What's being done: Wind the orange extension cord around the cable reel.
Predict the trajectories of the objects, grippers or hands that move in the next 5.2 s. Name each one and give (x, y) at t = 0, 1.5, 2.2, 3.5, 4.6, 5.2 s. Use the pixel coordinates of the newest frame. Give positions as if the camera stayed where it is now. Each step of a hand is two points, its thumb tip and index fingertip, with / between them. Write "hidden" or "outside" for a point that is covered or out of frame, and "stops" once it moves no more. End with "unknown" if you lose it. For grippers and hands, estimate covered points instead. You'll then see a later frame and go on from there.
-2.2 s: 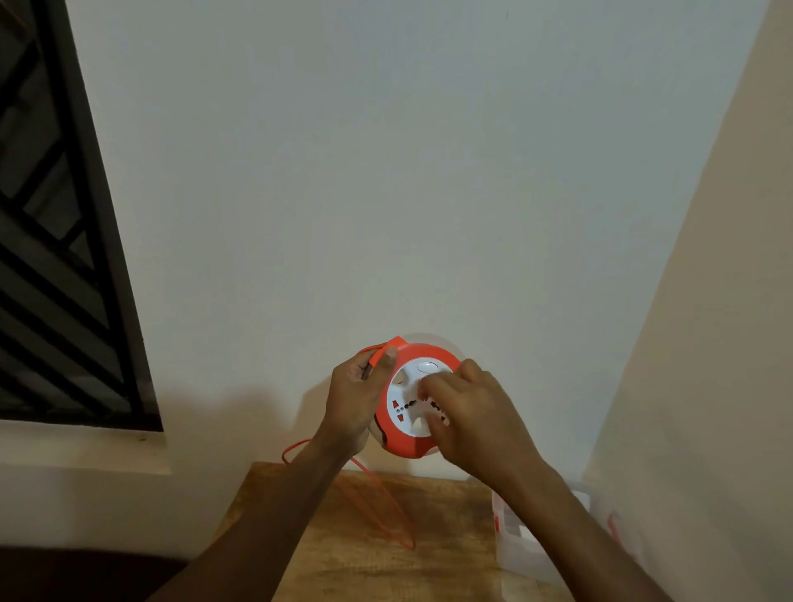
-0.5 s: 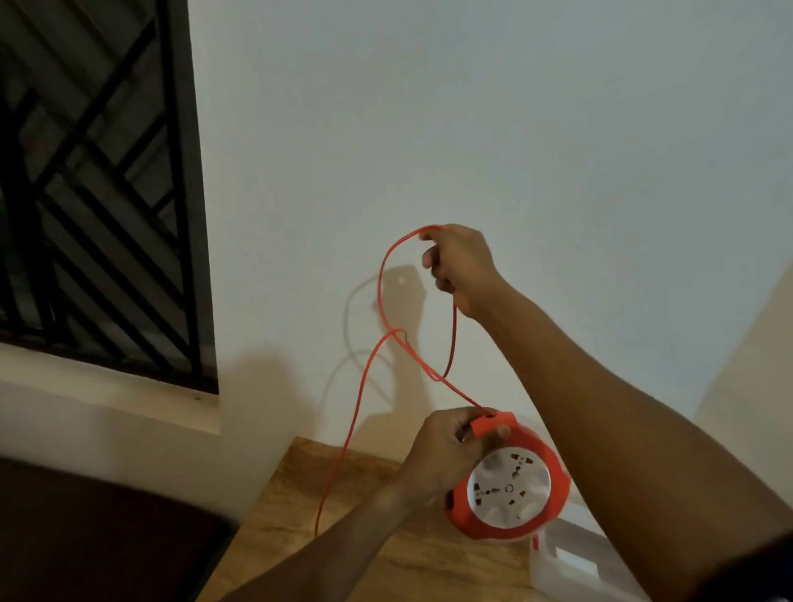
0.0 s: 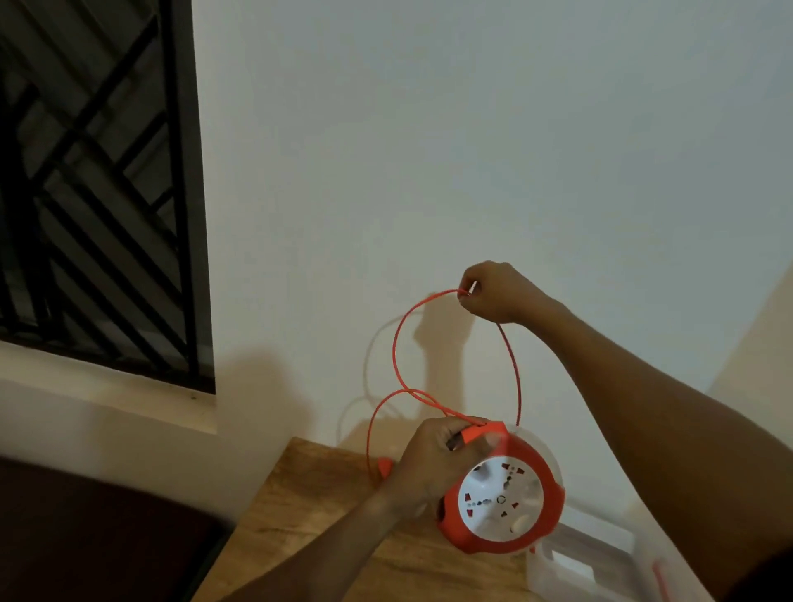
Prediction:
orange and white cable reel with cord: (501, 492) (483, 475) (475, 427) (477, 403) (479, 391) (475, 402)
left hand: (495, 421)/(500, 422) (461, 420)/(468, 431) (455, 372)/(462, 379) (449, 352)/(454, 355) (445, 341)/(456, 344) (458, 346)/(461, 347)
right hand: (462, 300)/(463, 300) (399, 375)/(394, 363) (492, 485)/(469, 434) (481, 452)/(459, 412) (473, 443)/(449, 399) (483, 449)/(451, 407)

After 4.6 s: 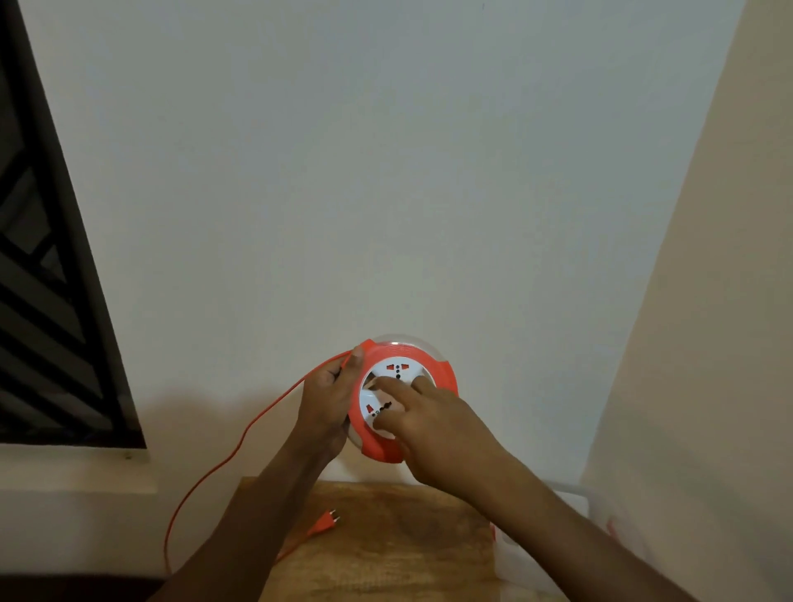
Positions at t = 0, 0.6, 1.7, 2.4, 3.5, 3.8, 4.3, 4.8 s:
orange and white cable reel with cord: (400, 397) (399, 409) (400, 408) (397, 406) (393, 402) (399, 411) (398, 407) (394, 413)
right hand: (401, 450)/(372, 411) (413, 454)/(377, 418) (415, 443)/(388, 420) (404, 443)/(372, 386) (406, 437)/(378, 407) (405, 445)/(369, 394) (385, 438)/(366, 388) (412, 450)/(370, 402)

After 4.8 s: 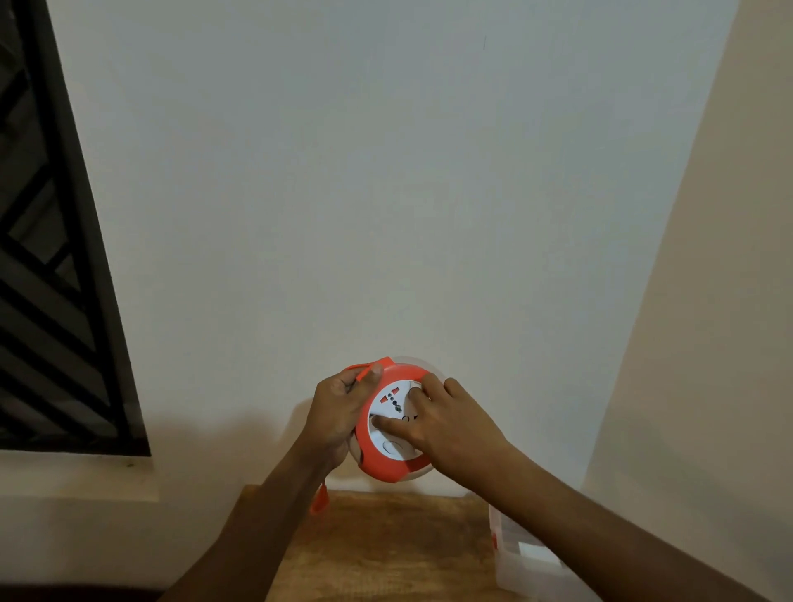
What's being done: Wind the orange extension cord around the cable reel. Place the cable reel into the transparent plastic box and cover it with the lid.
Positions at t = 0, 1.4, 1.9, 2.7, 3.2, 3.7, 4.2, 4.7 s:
orange and white cable reel with cord: (400, 418) (414, 408) (416, 411) (421, 388) (415, 394) (403, 408) (342, 507) (301, 584)
left hand: (376, 367)/(381, 365) (389, 358)/(393, 356) (392, 361)/(397, 358) (386, 345)/(395, 345) (383, 346)/(390, 346) (365, 361)/(379, 363) (316, 461)/(322, 476) (276, 586)/(276, 561)
right hand: (417, 455)/(378, 408) (411, 404)/(426, 371) (423, 443)/(388, 399) (400, 395)/(417, 346) (407, 404)/(424, 361) (427, 392)/(441, 378) (377, 514)/(377, 501) (331, 598)/(337, 566)

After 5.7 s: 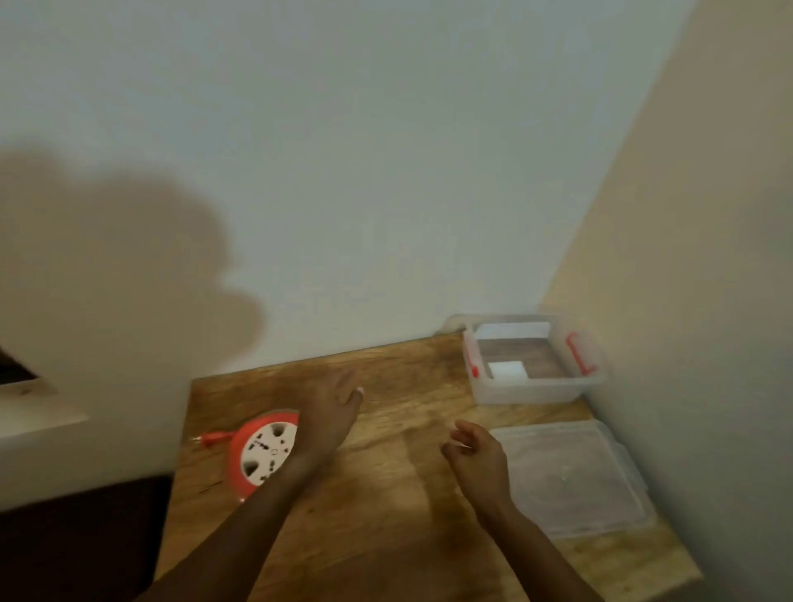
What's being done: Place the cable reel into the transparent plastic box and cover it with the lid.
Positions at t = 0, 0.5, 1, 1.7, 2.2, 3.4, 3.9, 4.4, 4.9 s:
orange and white cable reel with cord: (269, 454) (269, 454) (269, 454) (269, 454) (269, 454) (269, 454) (269, 454) (272, 458) (258, 473)
transparent plastic box with red latches: (529, 359) (529, 359) (531, 355) (505, 350) (414, 361) (393, 392) stops
transparent plastic lid: (567, 478) (567, 478) (579, 479) (563, 480) (450, 484) (423, 512) stops
left hand: (358, 389)/(352, 368) (478, 356)/(465, 347) (499, 362)/(474, 353) (453, 357)/(439, 353) (354, 371)/(343, 370) (340, 408)/(327, 401) (264, 406)/(268, 407) (249, 434)/(242, 422) (233, 449)/(221, 450)
right hand: (447, 444)/(456, 421) (620, 473)/(627, 458) (617, 467)/(621, 460) (612, 461)/(599, 450) (514, 456)/(502, 443) (489, 479)/(480, 468) (443, 462)/(437, 452) (281, 477)/(289, 444) (263, 486)/(279, 459)

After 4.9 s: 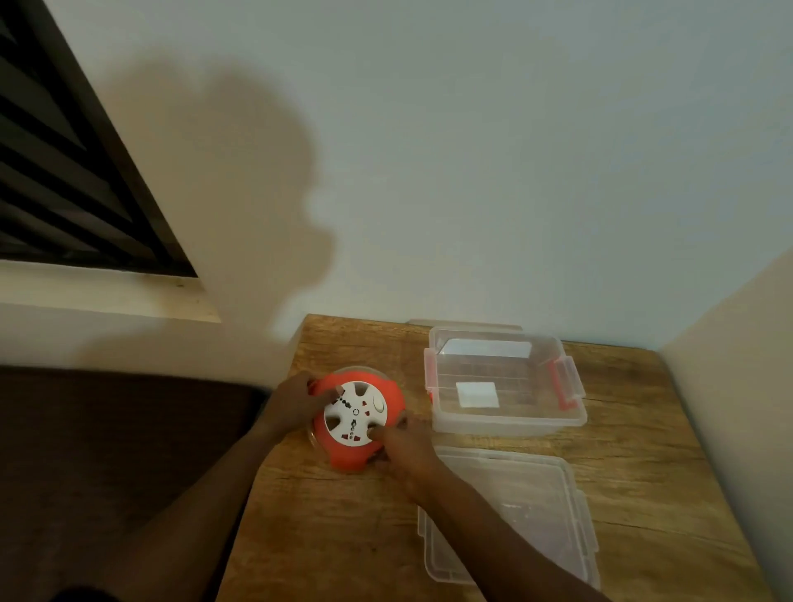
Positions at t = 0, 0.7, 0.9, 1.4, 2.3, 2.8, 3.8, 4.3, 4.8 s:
orange and white cable reel with cord: (356, 416) (452, 345) (500, 338) (519, 373) (507, 383) (531, 394) stops
transparent plastic lid: (511, 519) (511, 519) (511, 519) (511, 519) (511, 519) (511, 519) (538, 503) (557, 391) (552, 330)
left hand: (340, 387)/(328, 385) (434, 329)/(411, 292) (475, 325)/(453, 294) (486, 368)/(482, 355) (477, 380)/(473, 366) (441, 360)/(450, 355) (440, 469)/(443, 473) (470, 347)/(486, 348) (444, 301)/(442, 294)
right hand: (365, 431)/(379, 411) (466, 375)/(480, 353) (526, 361)/(549, 338) (545, 379)/(562, 357) (527, 379)/(536, 367) (574, 377)/(572, 378) (634, 510)/(630, 505) (655, 377)/(641, 374) (659, 329)/(648, 336)

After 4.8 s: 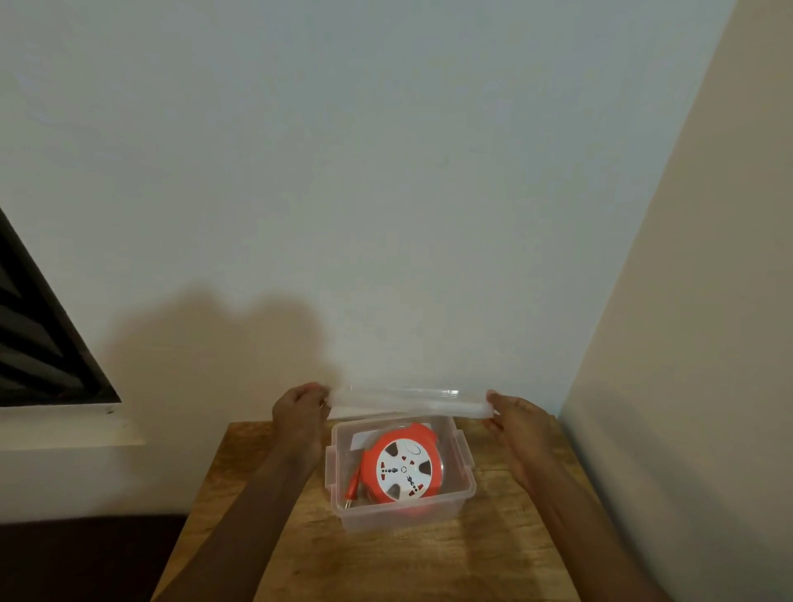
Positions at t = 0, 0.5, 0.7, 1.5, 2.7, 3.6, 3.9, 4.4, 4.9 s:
transparent plastic lid: (411, 405) (403, 452) (403, 456) (399, 458) (401, 466) stops
left hand: (322, 392)/(324, 386) (334, 462)/(334, 442) (326, 470)/(335, 445) (333, 473)/(338, 461) (330, 472)/(332, 467) (332, 467)/(336, 465) (339, 473)/(350, 470) (354, 466)/(344, 461) (347, 470)/(342, 460)
right hand: (493, 392)/(489, 399) (467, 448)/(468, 427) (470, 460)/(464, 436) (466, 460)/(461, 445) (460, 462)/(465, 445) (466, 463)/(467, 450) (465, 465)/(473, 443) (467, 464)/(476, 441) (465, 466)/(467, 450)

